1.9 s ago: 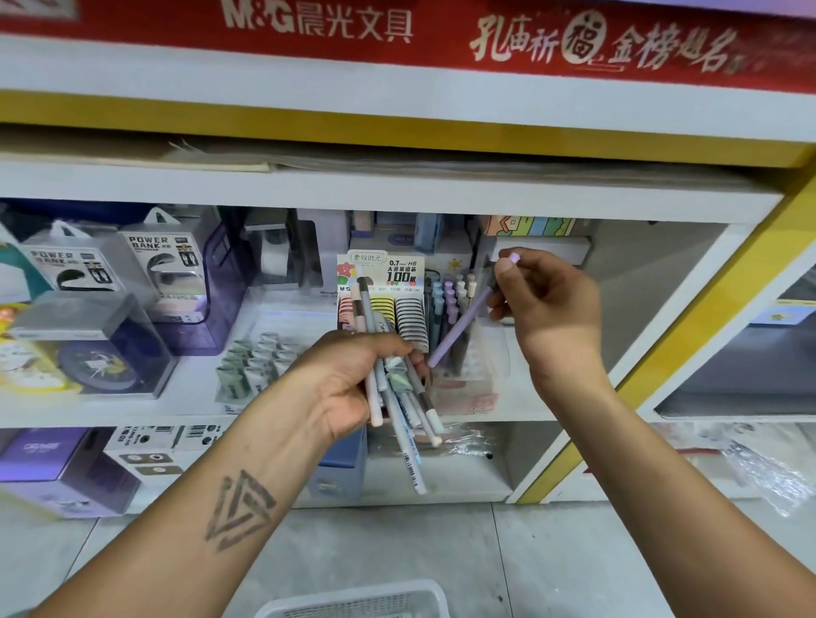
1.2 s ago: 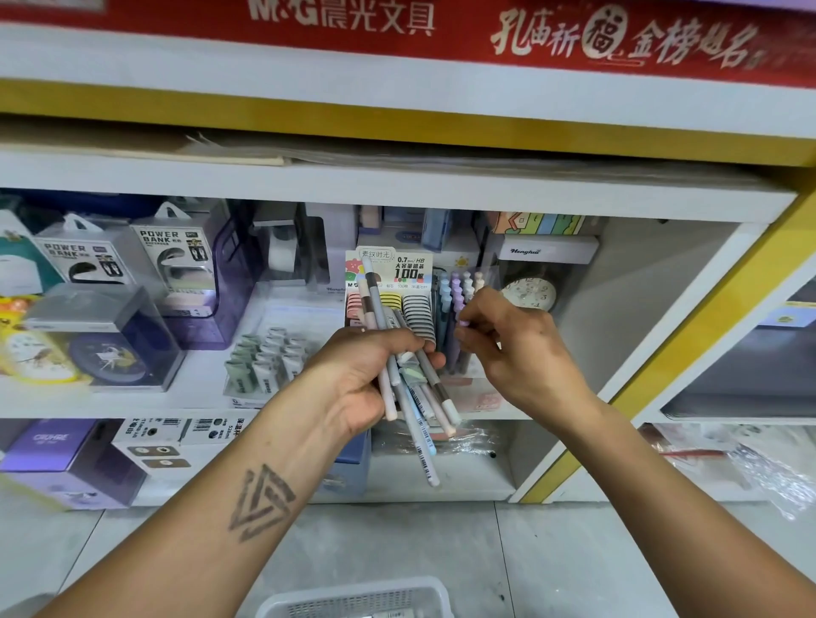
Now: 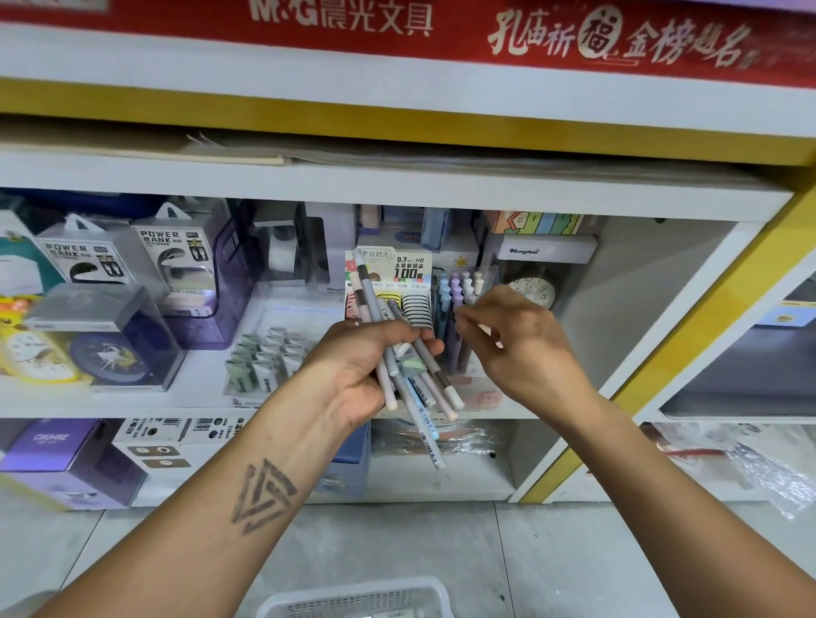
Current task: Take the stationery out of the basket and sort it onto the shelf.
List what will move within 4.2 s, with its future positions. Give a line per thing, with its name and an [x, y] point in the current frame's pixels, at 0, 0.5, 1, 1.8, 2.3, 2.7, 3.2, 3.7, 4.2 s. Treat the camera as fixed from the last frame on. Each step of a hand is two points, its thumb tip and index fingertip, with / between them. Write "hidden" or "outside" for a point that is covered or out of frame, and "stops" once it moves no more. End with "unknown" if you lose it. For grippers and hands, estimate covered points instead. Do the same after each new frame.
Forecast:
bunch of pens and erasers: [405, 364] [401, 362] [415, 371] [419, 368] [419, 365] [428, 366] [434, 375] [425, 372] [429, 368]
grey-white pen: [437, 375] [443, 308] [496, 337] [477, 346] hidden hidden hidden hidden hidden
pale pink pen: [437, 396] [433, 383] [450, 392] [451, 384] [459, 363] [495, 341] [497, 310] [482, 331] hidden
white pen: hidden hidden hidden hidden hidden hidden [462, 444] [456, 437] [459, 428]
green eraser: hidden [402, 348] [421, 360] [427, 360] [431, 356] [442, 363] [448, 371] [439, 363] [446, 360]
left hand: [423, 343]/[423, 335] [417, 336]/[410, 324] [434, 346]/[434, 341] [441, 343]/[434, 332] [438, 337]/[440, 325] [451, 346]/[456, 342] [460, 354]/[461, 347] [451, 350]/[456, 346] [455, 347]/[461, 338]
right hand: [459, 323]/[456, 318] [481, 316]/[477, 306] [515, 310]/[507, 295] [482, 324]/[480, 326] [456, 383]/[458, 358] [502, 359]/[502, 273] [517, 296]/[518, 289] [499, 305]/[492, 306] [496, 299]/[483, 285]

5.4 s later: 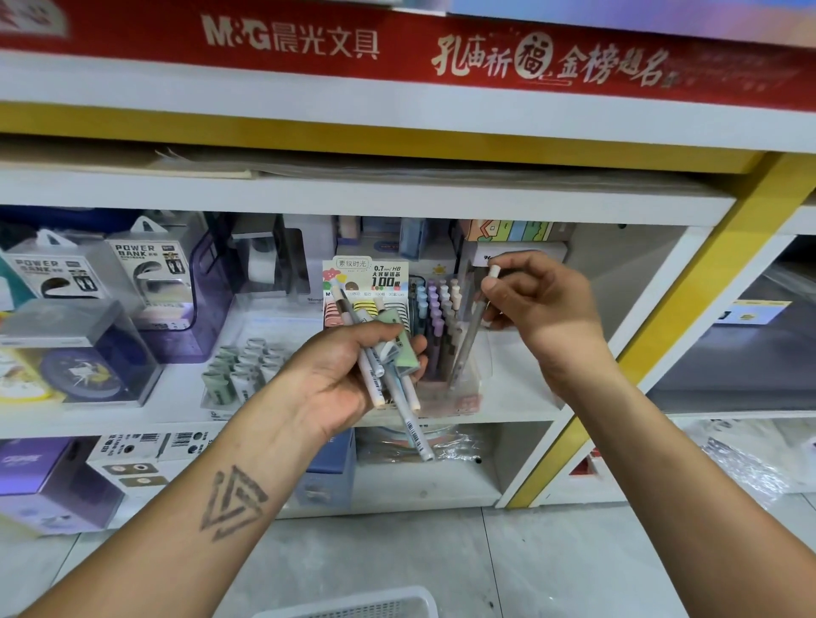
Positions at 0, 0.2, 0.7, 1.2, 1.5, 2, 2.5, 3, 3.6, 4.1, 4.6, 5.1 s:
bunch of pens and erasers: [388, 370] [384, 371] [387, 375] [379, 374] [383, 376] [399, 383] [402, 382] [297, 352] [157, 366] [111, 373] [79, 380] [111, 379]
white pen: [473, 326] [478, 324] [470, 327] [464, 348] [459, 352] hidden hidden hidden hidden hidden hidden hidden
green eraser: [400, 344] [398, 348] [401, 352] [390, 353] [394, 354] [419, 360] [445, 342] [392, 344] [277, 347] [239, 328] [225, 340] hidden
pale pink pen: [409, 390] [405, 393] [409, 399] [398, 397] [403, 400] [420, 410] [427, 385] [318, 353] [178, 368] [132, 377] [100, 383] [132, 381]
light blue pen: hidden hidden hidden hidden hidden [411, 410] [419, 398] hidden hidden hidden hidden [122, 391]
white pen with barcode: hidden hidden hidden hidden hidden [408, 439] [419, 431] [319, 393] [181, 411] [141, 418] [108, 429] [139, 428]
pale pink pen with brown grip: hidden hidden hidden hidden hidden [377, 374] [382, 370] [272, 342] [124, 358] [77, 365] [45, 375] [76, 369]
left hand: [408, 343]/[408, 332] [405, 343]/[409, 340] [405, 351]/[413, 346] [396, 351]/[402, 345] [400, 354]/[407, 348] [428, 363]/[438, 355] [430, 361]/[442, 356] [317, 322]/[324, 313] [168, 335]/[182, 319] [125, 343]/[134, 330] [113, 352]/[80, 334] [130, 346]/[147, 339]
right hand: [488, 286]/[492, 273] [496, 285]/[499, 276] [488, 307]/[489, 303] [480, 318]/[482, 316] [468, 339]/[470, 335] [457, 318]/[453, 322] [458, 309]/[457, 316] [390, 333]/[386, 333] [301, 333]/[295, 327] [258, 317]/[251, 301] [238, 328]/[230, 328] [237, 330]/[218, 331]

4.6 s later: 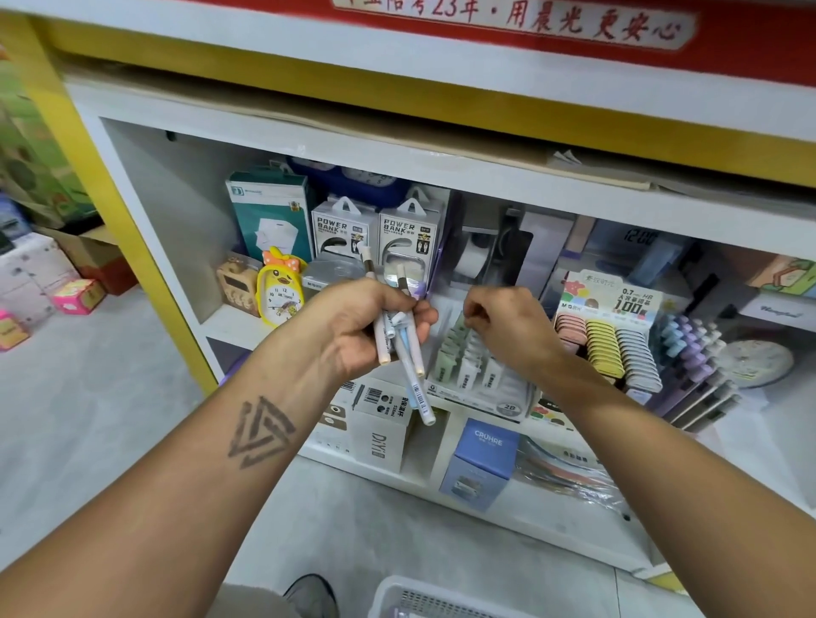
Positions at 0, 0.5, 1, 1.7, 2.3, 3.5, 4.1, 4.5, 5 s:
bunch of pens and erasers: [400, 336] [410, 341] [559, 387] [663, 415] [670, 413] [664, 414] [643, 403] [609, 394] [612, 387]
pale pink pen: [414, 344] [426, 347] [583, 391] [778, 411] [739, 387] hidden hidden hidden hidden
light blue pen: hidden [416, 354] [576, 404] [677, 422] [688, 417] [684, 419] [700, 401] [708, 373] [690, 379]
white pen with barcode: [414, 385] [424, 390] [561, 449] [658, 463] [666, 464] [662, 473] [656, 469] [625, 446] [634, 442]
pale pink pen with brown grip: [379, 325] [388, 325] [545, 364] [648, 397] [656, 395] [648, 393] [630, 386] [597, 374] [602, 371]
left hand: [412, 318]/[429, 301] [430, 317]/[445, 314] [606, 381]/[625, 373] [722, 404]/[717, 397] [724, 410]/[724, 403] [710, 411]/[723, 403] [690, 400]/[696, 392] [641, 378]/[639, 363] [648, 373]/[644, 357]
right hand: [475, 318]/[469, 316] [473, 320]/[453, 315] [607, 328]/[600, 321] outside [764, 370]/[761, 368] [751, 354]/[730, 334] [773, 332]/[766, 339] [729, 334]/[734, 332] [694, 363]/[695, 361]

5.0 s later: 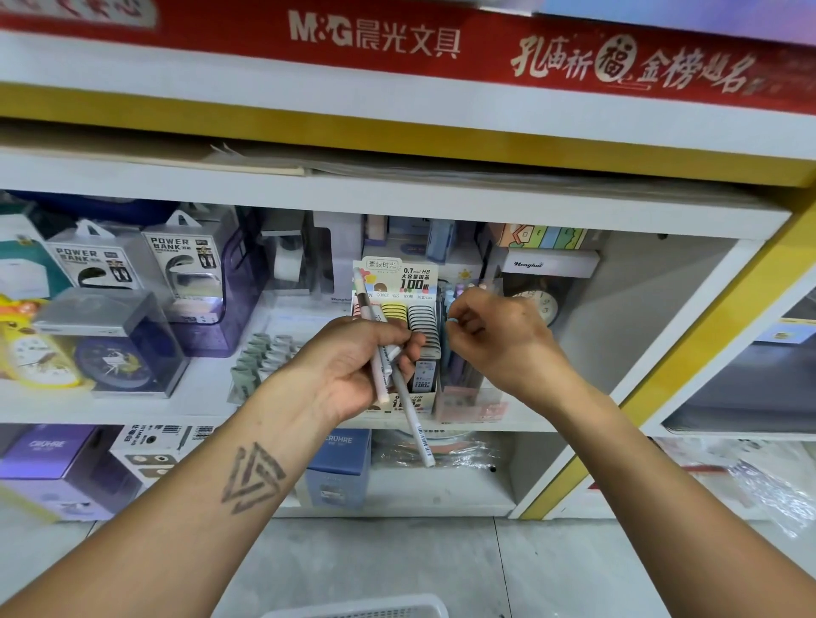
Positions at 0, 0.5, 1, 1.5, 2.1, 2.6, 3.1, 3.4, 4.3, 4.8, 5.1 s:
bunch of pens and erasers: [385, 363] [388, 341] [375, 324] [408, 359] [430, 363] [435, 362] [429, 358] [429, 360] [433, 370] [433, 373] [439, 372]
white pen with barcode: [409, 410] [424, 386] [458, 360] [511, 326] [521, 344] [504, 321] [495, 324] hidden hidden hidden hidden
white pen with grey grip: hidden hidden hidden hidden [436, 333] [437, 334] [433, 331] [438, 327] [521, 305] [499, 327] hidden
pale pink pen with brown grip: [374, 350] [368, 328] [363, 316] [401, 355] [423, 364] [427, 368] [422, 366] [419, 378] [426, 382] [427, 382] [435, 382]
white eraser: hidden hidden hidden hidden hidden hidden hidden [449, 343] [450, 352] [451, 354] [458, 357]
left hand: [412, 342]/[409, 329] [415, 310]/[410, 297] [406, 305]/[403, 291] [448, 338]/[445, 334] [459, 338]/[466, 339] [462, 341]/[460, 337] [458, 340]/[457, 333] [460, 343]/[470, 336] [459, 351]/[475, 349] [462, 355]/[478, 352] [466, 362]/[476, 359]
right hand: [450, 324]/[449, 322] [449, 314]/[448, 314] [452, 366]/[447, 285] [527, 292]/[532, 275] [536, 315]/[543, 313] [524, 303]/[528, 307] [512, 304]/[515, 314] [518, 316]/[497, 288] [538, 280]/[539, 278] [517, 307]/[516, 316] [525, 317]/[498, 289]

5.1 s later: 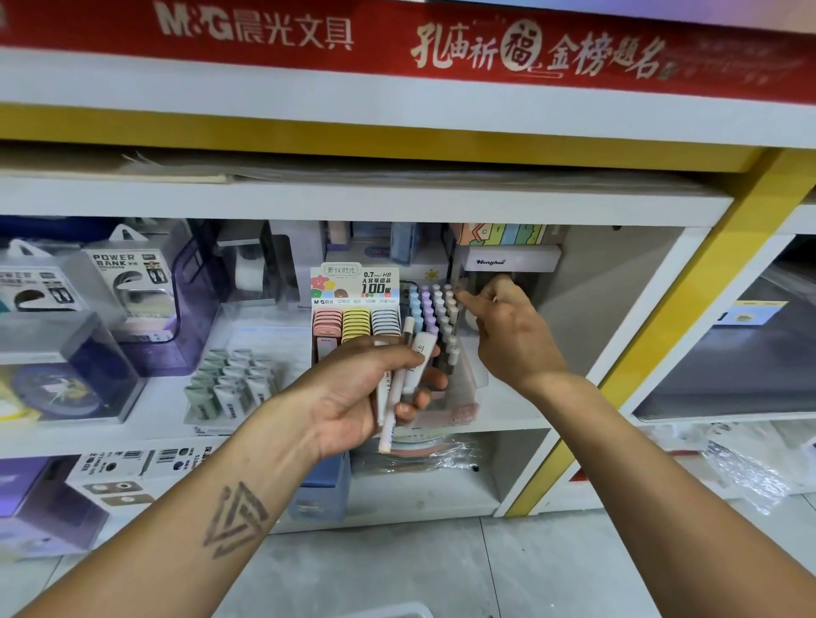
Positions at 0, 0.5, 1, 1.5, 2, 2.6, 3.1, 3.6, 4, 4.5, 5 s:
bunch of pens and erasers: [399, 378] [406, 378] [401, 375] [385, 369] [391, 370] hidden hidden hidden hidden hidden hidden
pale pink pen with brown grip: [395, 389] [412, 372] [455, 328] [463, 343] [455, 351] hidden hidden hidden hidden hidden hidden
white eraser: [418, 362] [433, 355] [417, 360] [397, 354] [403, 354] [423, 323] [351, 360] [287, 351] [254, 366] [268, 342] [258, 353]
white eraser: [384, 392] [390, 388] [387, 388] [372, 381] [378, 381] [363, 382] [296, 341] [151, 371] [135, 382] [170, 382] [164, 380]
left hand: [425, 367]/[437, 362] [448, 367]/[451, 365] [426, 339]/[438, 358] [406, 348]/[415, 353] [410, 355]/[423, 354] [410, 328]/[416, 346] [351, 361]/[342, 348] [161, 329]/[201, 350] [158, 324]/[158, 351] [180, 352]/[190, 350] [162, 382]/[182, 359]
right hand: [489, 315]/[461, 288] [429, 305]/[425, 312] [503, 269]/[496, 273] [480, 311]/[476, 315] [458, 326]/[456, 334] [421, 321]/[420, 308] [350, 329]/[344, 314] [298, 326]/[299, 322] [269, 340]/[267, 333] [284, 325]/[278, 327] [268, 340]/[266, 347]

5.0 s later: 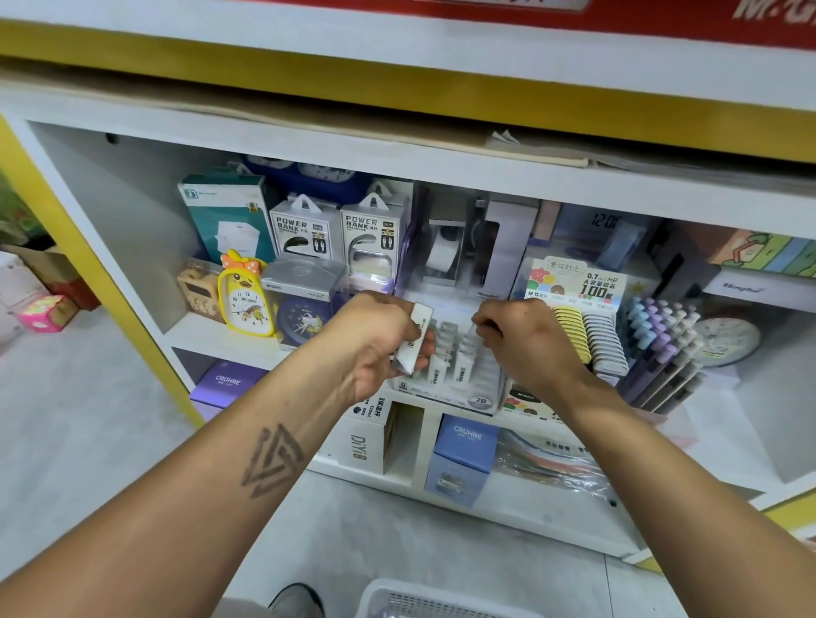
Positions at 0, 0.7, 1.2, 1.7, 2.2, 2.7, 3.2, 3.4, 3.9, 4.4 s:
white eraser: [412, 338] [430, 299] [484, 300] [472, 329] hidden hidden hidden hidden hidden hidden
left hand: [410, 339]/[429, 322] [423, 295]/[419, 287] [462, 375]/[462, 340] [453, 392]/[456, 365] [471, 418]/[472, 415] outside outside outside outside outside
right hand: [486, 322]/[480, 328] [456, 319]/[449, 314] [499, 294]/[496, 290] [485, 325]/[472, 320] [512, 374]/[487, 369] outside outside outside outside outside

